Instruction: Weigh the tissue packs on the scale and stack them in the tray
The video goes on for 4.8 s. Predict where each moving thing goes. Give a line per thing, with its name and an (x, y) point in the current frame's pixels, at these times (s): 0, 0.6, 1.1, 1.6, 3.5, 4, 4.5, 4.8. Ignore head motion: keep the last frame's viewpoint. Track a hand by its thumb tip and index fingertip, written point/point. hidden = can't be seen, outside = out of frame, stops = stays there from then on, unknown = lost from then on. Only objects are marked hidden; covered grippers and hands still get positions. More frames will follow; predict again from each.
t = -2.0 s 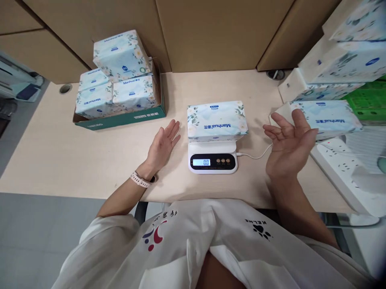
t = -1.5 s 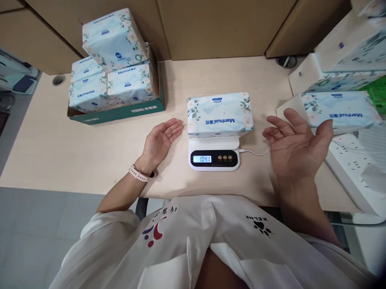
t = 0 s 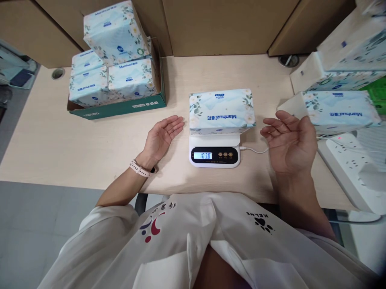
floral Manhua tissue pack: (221, 112) (221, 112) (221, 112) (206, 90) (58, 44) stops
floral Manhua tissue pack: (335, 112) (335, 112) (335, 112) (335, 112) (280, 76) (218, 108) stops
left hand: (168, 118)/(178, 117) (169, 118)/(177, 118) (173, 120)/(182, 114) (181, 110)/(181, 74) unknown
right hand: (311, 110)/(277, 115) (301, 111)/(275, 116) (307, 112)/(277, 107) (235, 99)/(235, 64) (329, 109)/(320, 73) (269, 118)/(260, 99) (296, 106)/(270, 105) (299, 104)/(264, 110)

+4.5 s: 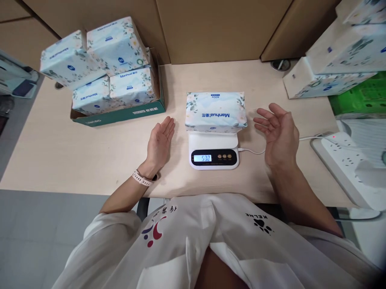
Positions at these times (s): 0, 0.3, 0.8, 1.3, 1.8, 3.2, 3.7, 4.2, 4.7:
floral Manhua tissue pack: (216, 112) (216, 112) (216, 112) (216, 112) (216, 112) (54, 83) (73, 84) stops
floral Manhua tissue pack: (365, 11) (365, 11) (365, 11) (365, 11) (365, 11) (365, 11) (365, 11) (365, 11) outside
left hand: (158, 120)/(173, 116) (159, 121)/(174, 116) (159, 120)/(174, 117) (158, 120)/(175, 120) (164, 122)/(183, 117) outside/(1, 68) (31, 18)/outside unknown
right hand: (289, 109)/(265, 108) (291, 107)/(259, 113) (290, 108)/(256, 116) (288, 106)/(257, 117) (278, 109)/(250, 120) (40, 108)/(66, 65) outside unknown

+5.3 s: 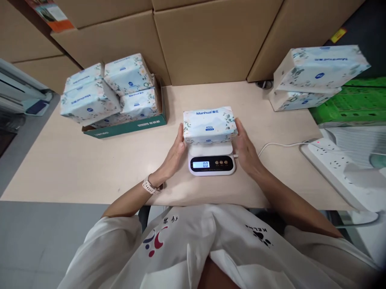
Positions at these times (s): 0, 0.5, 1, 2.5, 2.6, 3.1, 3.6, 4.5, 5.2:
floral Manhua tissue pack: (209, 126) (211, 125) (211, 125) (211, 125) (211, 125) (211, 125) (198, 120) (128, 89) (128, 88)
left hand: (183, 142)/(187, 120) (163, 133)/(174, 132) (163, 133)/(173, 135) (166, 134)/(174, 135) (167, 133)/(176, 135) (162, 130)/(170, 150) (173, 139)/(182, 121) (141, 102)/(121, 81) (264, 50)/(280, 65)
right hand: (237, 135)/(231, 117) (278, 120)/(260, 113) (274, 120)/(250, 120) (280, 121)/(245, 132) (276, 122)/(244, 137) (275, 123)/(246, 140) (228, 136)/(220, 118) (148, 106)/(148, 82) unknown

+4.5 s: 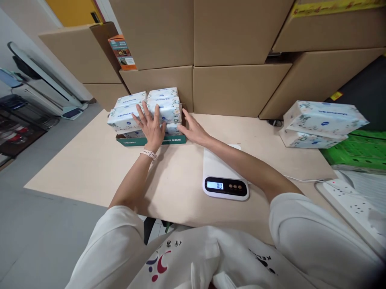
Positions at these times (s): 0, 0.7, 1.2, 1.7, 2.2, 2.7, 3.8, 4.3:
floral Manhua tissue pack: (324, 118) (324, 118) (266, 128) (230, 152) stops
left hand: (171, 122)/(160, 105) (276, 99)/(290, 110) (245, 140)/(248, 134) (209, 164)/(210, 151) (190, 152)/(198, 151) (189, 151)/(196, 153) (188, 151)/(195, 153) (196, 156)/(201, 157)

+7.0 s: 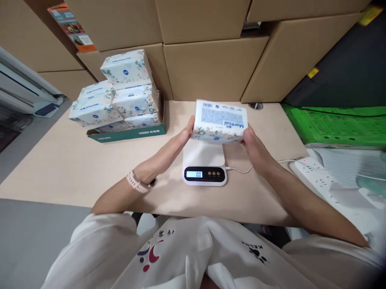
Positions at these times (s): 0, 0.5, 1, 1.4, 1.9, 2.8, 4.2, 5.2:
floral Manhua tissue pack with barcode: (220, 122) (208, 139) (208, 139) (208, 139) (208, 139) (208, 139) (203, 137) (123, 84)
left hand: (194, 124)/(207, 119) (170, 141)/(181, 133) (166, 139)/(178, 139) stops
right hand: (245, 125)/(230, 119) (238, 138)/(231, 127) (239, 142)/(239, 135) (237, 146)/(237, 137) (236, 146)/(235, 138) (234, 148)/(232, 141) (220, 148)/(217, 128) (141, 92)/(140, 81)

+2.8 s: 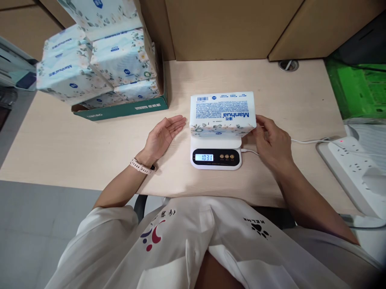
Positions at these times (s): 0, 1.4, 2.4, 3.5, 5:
floral Manhua tissue pack: (72, 75) (72, 75) (72, 75) (136, 102) (221, 117)
floral Manhua tissue pack with barcode: (223, 115) (217, 112) (95, 28) stops
right hand: (253, 126)/(250, 117) (239, 128)/(236, 99) (125, 42)/(121, 22) (182, 147)/(171, 88) (273, 124)/(261, 109)

